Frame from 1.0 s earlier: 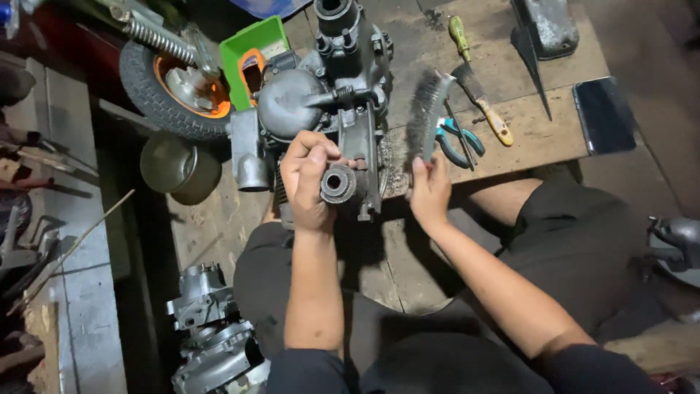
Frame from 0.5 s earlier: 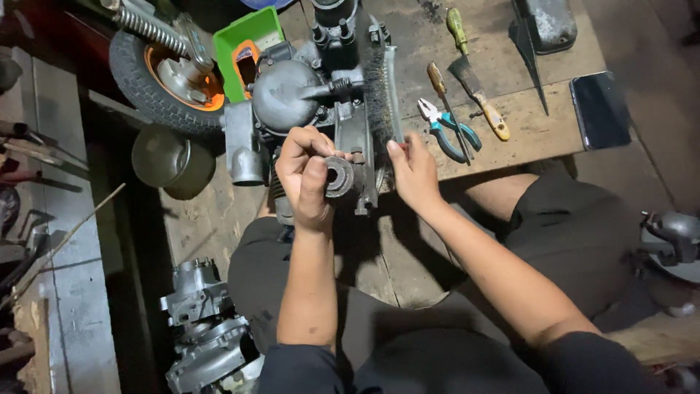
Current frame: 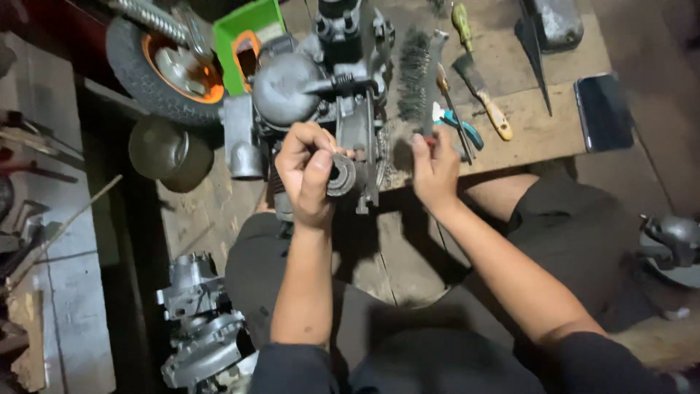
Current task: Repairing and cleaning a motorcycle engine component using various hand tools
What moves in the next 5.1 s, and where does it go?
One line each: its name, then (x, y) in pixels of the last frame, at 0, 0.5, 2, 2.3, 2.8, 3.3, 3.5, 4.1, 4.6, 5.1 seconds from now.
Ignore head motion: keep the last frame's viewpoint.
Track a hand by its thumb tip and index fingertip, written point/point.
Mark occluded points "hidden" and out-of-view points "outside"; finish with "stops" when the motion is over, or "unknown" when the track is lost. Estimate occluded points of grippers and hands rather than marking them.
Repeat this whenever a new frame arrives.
wire brush with grey and red handle: (427, 93) (414, 103) (387, 140) (407, 140) (411, 127) (395, 123) (391, 165) (387, 129) (392, 162) (391, 132)
right hand: (418, 139)/(422, 140) (410, 142)/(415, 138) (390, 164)/(397, 170) (401, 167)/(407, 176) (407, 156)/(403, 165) (393, 154)/(395, 158) (388, 190)/(389, 188) (390, 160)/(391, 156) (394, 189)/(391, 188) (392, 161)/(396, 164)

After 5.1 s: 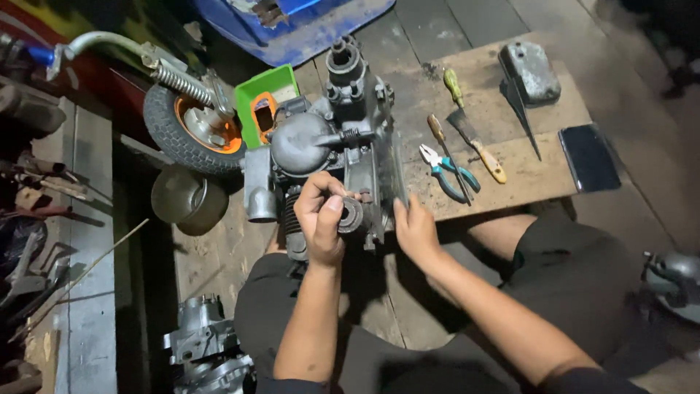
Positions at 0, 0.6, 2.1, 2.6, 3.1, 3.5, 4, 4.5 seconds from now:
wire brush with grey and red handle: (396, 177) (397, 204) (404, 210) (402, 197) (401, 189) (404, 204) (407, 205) (405, 217)
right hand: (397, 203)/(401, 205) (397, 230)/(397, 234) (406, 234)/(400, 252) (404, 221)/(405, 236) (401, 213)/(399, 232) (403, 232)/(398, 254) (404, 234)/(397, 252) (405, 247)/(401, 260)

